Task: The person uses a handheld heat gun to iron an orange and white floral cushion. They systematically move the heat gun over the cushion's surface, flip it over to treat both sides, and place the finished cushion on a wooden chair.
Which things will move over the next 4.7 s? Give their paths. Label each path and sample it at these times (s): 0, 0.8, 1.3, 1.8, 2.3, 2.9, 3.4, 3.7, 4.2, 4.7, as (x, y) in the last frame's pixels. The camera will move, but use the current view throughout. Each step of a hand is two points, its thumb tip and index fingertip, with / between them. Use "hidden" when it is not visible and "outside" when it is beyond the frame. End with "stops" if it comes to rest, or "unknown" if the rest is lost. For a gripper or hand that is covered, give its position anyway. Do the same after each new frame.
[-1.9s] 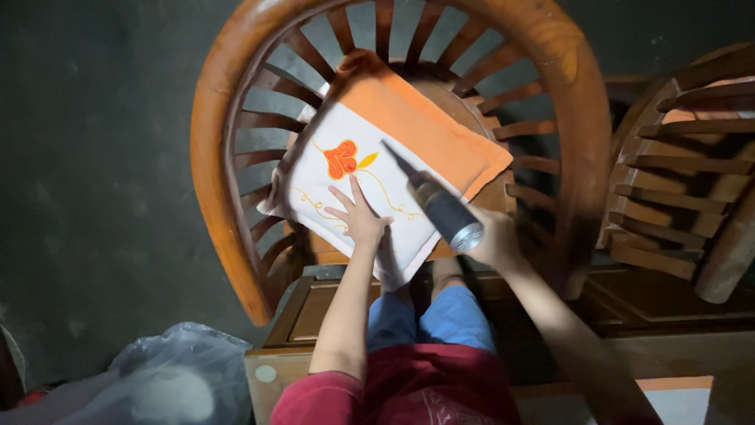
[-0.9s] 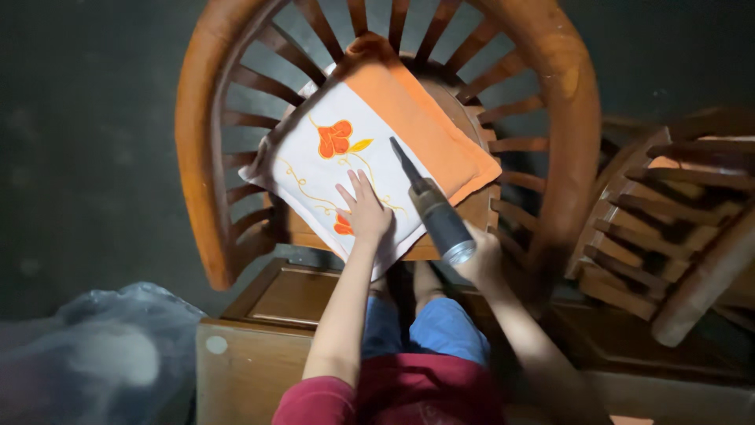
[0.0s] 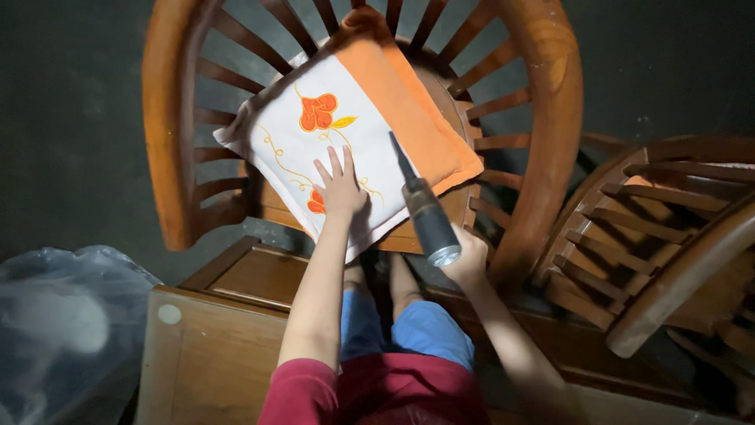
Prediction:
orange and white floral cushion: (348, 133) (349, 139) (350, 137) (352, 138) (356, 138) (353, 136) (351, 130) (351, 126) (348, 118) (341, 107)
black and silver handheld heat gun: (428, 220) (439, 222) (444, 214) (448, 208) (457, 195) (425, 214) (420, 216) (437, 203) (431, 193) (434, 182)
left hand: (360, 191)/(346, 145) (363, 207)/(382, 205) (358, 199)/(378, 195) (352, 190)/(373, 186) (348, 182)/(370, 176) (342, 174)/(364, 169) (338, 164)/(358, 156) (336, 154)/(356, 148) (333, 142)/(348, 137) (323, 122)/(344, 125)
right hand: (429, 243)/(439, 229) (435, 250)/(447, 228) (442, 248)/(449, 226) (448, 242)/(460, 213) (455, 229)/(472, 203) (428, 248)/(442, 220) (423, 249)/(439, 225) (432, 237)/(449, 207) (432, 226)/(447, 199) (427, 220)/(448, 194)

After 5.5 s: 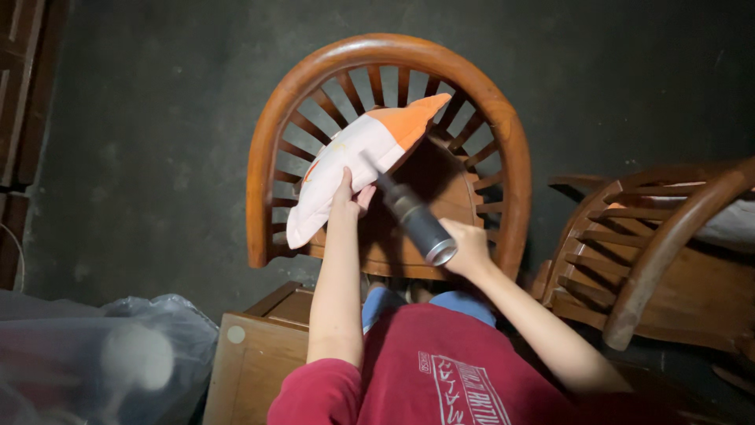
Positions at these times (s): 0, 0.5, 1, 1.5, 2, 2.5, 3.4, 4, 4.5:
orange and white floral cushion: (360, 159) (358, 157) (356, 152) (357, 156) (348, 146) (359, 147) (362, 153) (357, 161) (355, 172)
black and silver handheld heat gun: (419, 223) (432, 219) (424, 214) (425, 195) (387, 212) (395, 206) (364, 214) (382, 187) (386, 195)
left hand: (346, 164)/(358, 173) (344, 160)/(356, 169) (341, 159)/(355, 163) (316, 195)/(326, 191) (306, 184)/(317, 183) (318, 189)/(326, 187) (324, 198)/(331, 194) (317, 209)/(330, 201) (272, 218)/(320, 204)
right hand: (429, 245)/(437, 227) (433, 247)/(444, 228) (432, 236)/(437, 218) (433, 217)/(434, 192) (395, 239)/(397, 209) (395, 234)/(408, 209) (369, 242)/(383, 224) (381, 217)/(402, 205) (387, 225)/(405, 217)

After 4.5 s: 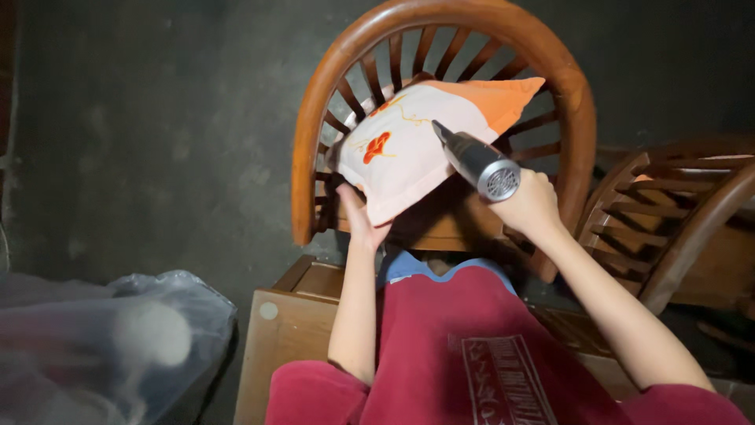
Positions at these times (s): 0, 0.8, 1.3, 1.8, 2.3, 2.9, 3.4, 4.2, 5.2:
orange and white floral cushion: (425, 139) (420, 152) (420, 156) (417, 157) (420, 158) (414, 165) (416, 160) stops
black and silver handheld heat gun: (479, 164) (481, 196) (467, 203) (456, 208) (461, 211) (468, 214) (457, 215) (459, 214) (441, 197)
left hand: (337, 188)/(383, 173) (395, 200)/(406, 200) (402, 206)/(412, 205) (403, 212)/(412, 211) (408, 221)/(413, 219) (400, 217)/(386, 219) (405, 213)/(374, 214) (419, 222)/(393, 182) (413, 208)/(379, 176)
right hand: (481, 196)/(499, 187) (484, 226)/(502, 209) (473, 232)/(486, 215) (462, 237)/(475, 220) (464, 236)/(476, 221) (466, 237)/(477, 227) (460, 234)/(465, 220) (458, 239)/(469, 218) (442, 217)/(448, 205)

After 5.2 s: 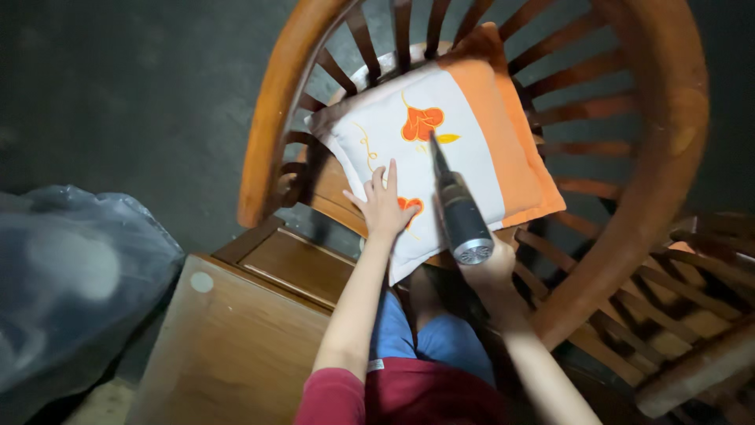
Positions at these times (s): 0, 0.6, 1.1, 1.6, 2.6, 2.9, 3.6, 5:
orange and white floral cushion: (439, 151) (434, 146) (437, 146) (436, 155) (449, 149) (464, 154) stops
black and silver handheld heat gun: (461, 217) (408, 204) (417, 185) (421, 179) (467, 194) (468, 223) (478, 226) (458, 232)
left hand: (420, 212)/(390, 161) (390, 187)/(378, 153) (368, 132)/(353, 105) (357, 113)/(342, 112) (373, 122)/(373, 125) (395, 129)/(393, 133) (398, 126)/(391, 131) (377, 162)/(379, 155)
right hand: (454, 242)/(466, 229) (413, 227)/(425, 213) (416, 211)/(430, 203) (423, 205)/(437, 200) (463, 235)/(481, 216) (482, 254)/(497, 236) (482, 257)/(497, 229) (463, 264)/(478, 254)

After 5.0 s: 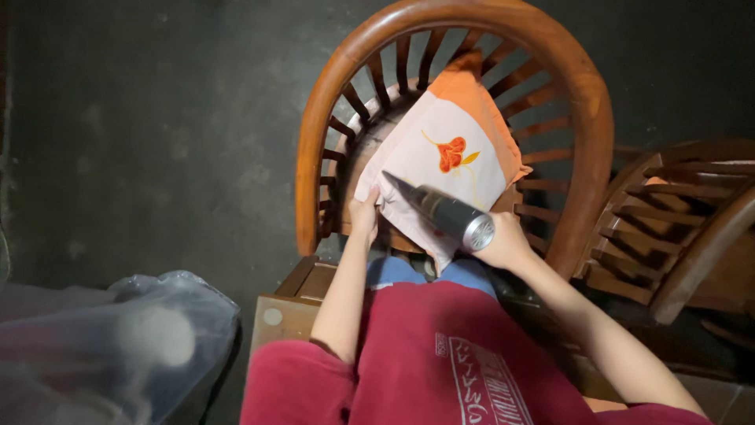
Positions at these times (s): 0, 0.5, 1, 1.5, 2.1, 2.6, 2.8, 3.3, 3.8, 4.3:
orange and white floral cushion: (444, 165) (434, 166) (434, 166) (433, 171) (429, 170) (432, 165) stops
black and silver handheld heat gun: (454, 217) (450, 197) (443, 213) (436, 220) (432, 232) (412, 220) (412, 217) (422, 211) (409, 218) (441, 219)
left hand: (377, 187)/(377, 182) (351, 177)/(360, 170) (348, 175)/(362, 172) (348, 175)/(361, 170) (345, 172)/(357, 170) (358, 173)/(359, 172) (350, 176)/(357, 173) (346, 176)/(355, 174) (352, 181)/(364, 184) (360, 189)/(370, 188)
right hand: (466, 241)/(476, 230) (458, 228)/(467, 212) (459, 237)/(462, 219) (444, 245)/(445, 219) (440, 252)/(443, 232) (425, 240)/(425, 220) (424, 243)/(421, 225) (425, 240)/(425, 219) (422, 249)/(421, 228) (436, 254)/(438, 232)

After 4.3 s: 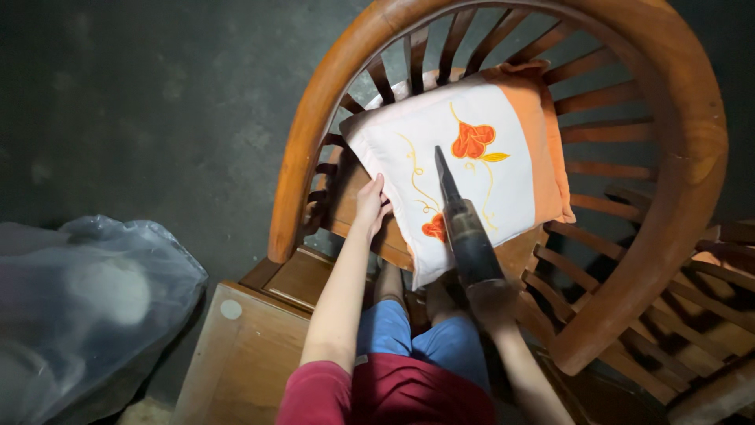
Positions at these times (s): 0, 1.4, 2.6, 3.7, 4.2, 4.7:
black and silver handheld heat gun: (471, 247) (450, 264) (464, 275) (451, 284) (450, 296) (475, 294)
left hand: (380, 176)/(391, 176) (377, 182)/(386, 178) (379, 185)/(389, 181) (391, 202)/(404, 200) (393, 200)/(404, 197) (409, 210)/(413, 203)
right hand: (455, 286)/(464, 261) (445, 301)/(454, 280) (453, 302)/(466, 287) (447, 313)/(457, 301) (455, 317)/(464, 308) (483, 316)/(492, 307)

